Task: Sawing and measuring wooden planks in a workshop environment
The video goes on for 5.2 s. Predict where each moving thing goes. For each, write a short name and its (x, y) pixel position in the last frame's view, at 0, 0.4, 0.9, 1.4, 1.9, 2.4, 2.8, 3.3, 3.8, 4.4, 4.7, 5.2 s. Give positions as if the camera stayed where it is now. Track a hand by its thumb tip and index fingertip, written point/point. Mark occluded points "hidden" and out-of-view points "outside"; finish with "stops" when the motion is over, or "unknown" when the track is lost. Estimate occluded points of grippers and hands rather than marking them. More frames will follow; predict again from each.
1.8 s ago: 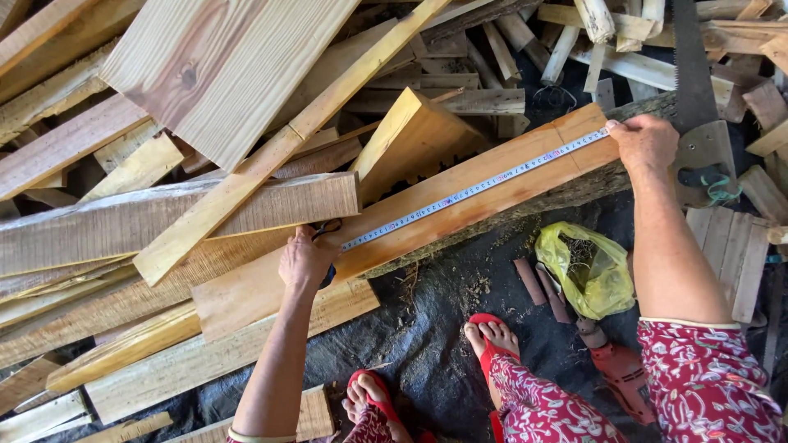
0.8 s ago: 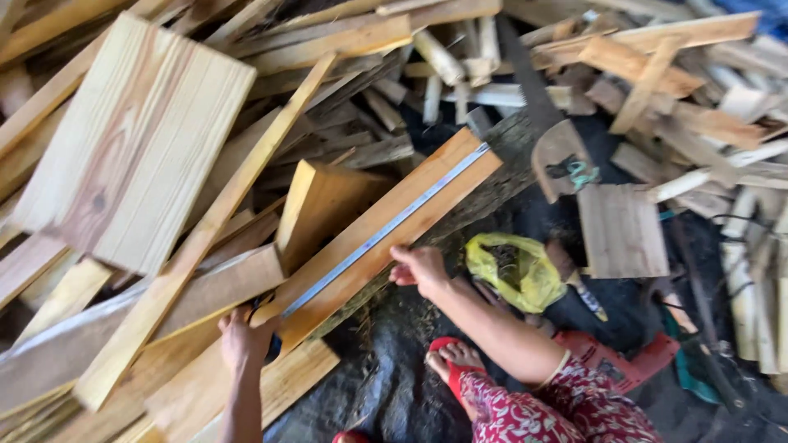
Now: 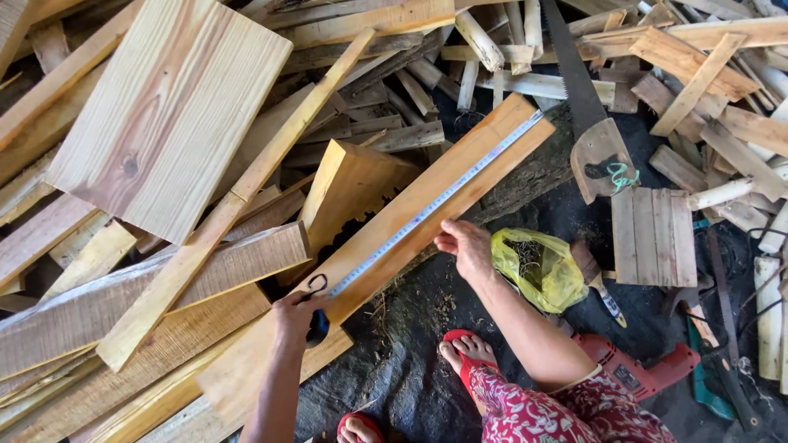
blue and black tape measure: (316, 325) (346, 308) (346, 305) (352, 302) (347, 301) (344, 300) (347, 299) (364, 282) (459, 222) (279, 441) (185, 439) (150, 440)
hand saw with wooden handle: (586, 108) (586, 108) (586, 108) (579, 100) (669, 135) (639, 205) (499, 324) (666, 282) (638, 293) (417, 336) (423, 331) (422, 320)
long orange-brown wooden plank: (382, 252) (400, 236) (392, 235) stops
left hand: (328, 300)/(317, 299) (354, 289)/(346, 293) (347, 284)/(338, 288) (347, 281)/(336, 288) (350, 273)/(337, 281) (362, 252)/(344, 252) (361, 250)/(348, 251) (361, 234)/(355, 242) (367, 95)/(364, 90) (277, 376)/(280, 374) (186, 394)/(189, 394) outside/(144, 439)
right hand: (442, 222)/(450, 226) (457, 209)/(465, 216) (566, 172)/(593, 166) (592, 156)/(623, 152) (625, 229)/(628, 210) (670, 333)/(670, 316) outside/(545, 420) (645, 430)/(642, 396) (618, 436)/(620, 416) (473, 413)/(487, 414) (474, 399)/(490, 402) (479, 393)/(491, 392)

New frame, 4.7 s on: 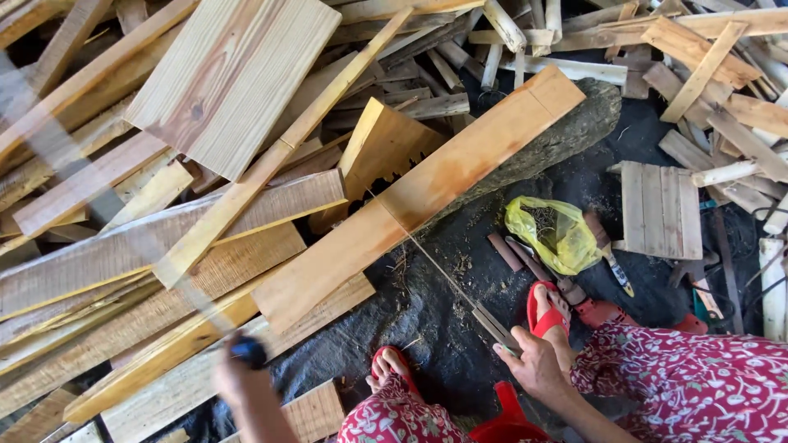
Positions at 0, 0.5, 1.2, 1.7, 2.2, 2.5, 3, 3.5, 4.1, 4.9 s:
blue and black tape measure: (248, 352) (194, 382) (197, 421) (197, 421) (197, 421) hidden hidden hidden hidden hidden
hand saw with wooden handle: (453, 284) (451, 278) (454, 283) (450, 281) (443, 272) (464, 276) (525, 226) (531, 210) (508, 191) (507, 189)
long orange-brown wooden plank: (421, 196) (421, 196) (423, 199) (418, 195) (422, 194) (428, 197) (471, 171) (488, 146) (494, 145) (498, 143)
left hand: (232, 336)/(234, 338) (180, 400)/(181, 391) (384, 268)/(350, 216) (388, 260)/(353, 208) (388, 261)/(354, 208) (394, 249)/(368, 202) (447, 214)/(424, 169) (468, 203)/(436, 153) (469, 209)/(439, 158) (465, 209)/(439, 157)
right hand: (499, 350)/(515, 352) (503, 348)/(515, 347) (498, 346)/(513, 345) (499, 345)/(512, 342) (490, 331)/(505, 330) (515, 346)/(527, 337) (581, 301)/(595, 291) (584, 285)/(598, 280) (555, 266)/(565, 252) (557, 260)/(564, 244)

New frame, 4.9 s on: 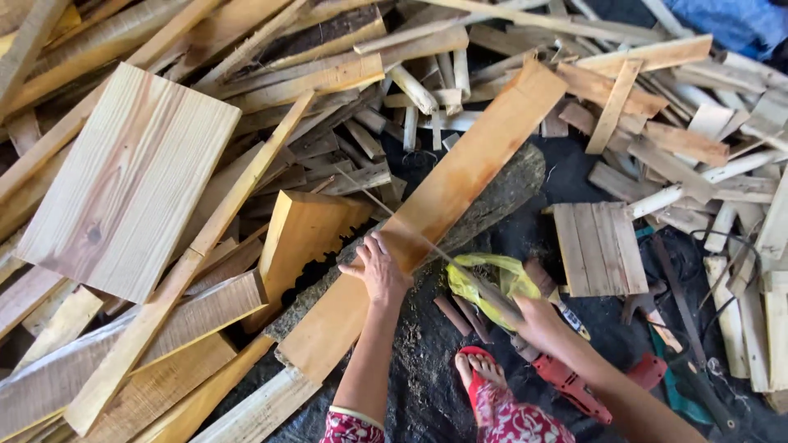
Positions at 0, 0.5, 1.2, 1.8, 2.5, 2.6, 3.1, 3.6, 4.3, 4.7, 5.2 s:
hand saw with wooden handle: (443, 255) (457, 273) (453, 275) (427, 249) (463, 273) (433, 253) (437, 249) (463, 273) (442, 250) (436, 244) (464, 270)
right hand: (504, 320)/(508, 302) (514, 339)/(527, 334) (506, 346)/(517, 339) (492, 309)/(497, 304) (519, 342)/(525, 329) (498, 318)/(505, 304) (502, 313)/(508, 309) (524, 339)/(532, 329) (506, 316)/(513, 310) (499, 313)/(506, 308) (527, 338)/(532, 330)

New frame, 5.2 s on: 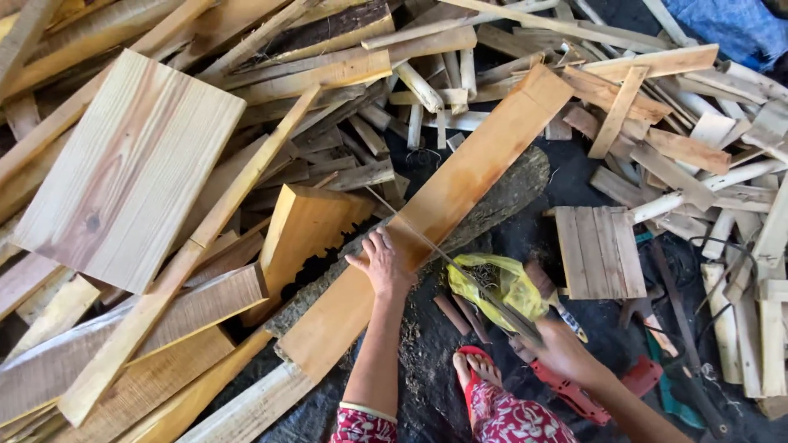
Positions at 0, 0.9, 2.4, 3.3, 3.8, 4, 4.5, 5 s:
hand saw with wooden handle: (463, 271) (463, 266) (467, 275) (462, 265) (434, 244) (465, 276) (446, 252) (430, 237)
right hand: (522, 341)/(528, 332) (516, 338)/(519, 327) (520, 344)/(528, 341) (506, 339)/(520, 331) (494, 313)/(504, 298) (520, 341)/(528, 338) (500, 324)/(509, 312) (493, 305)/(499, 295)

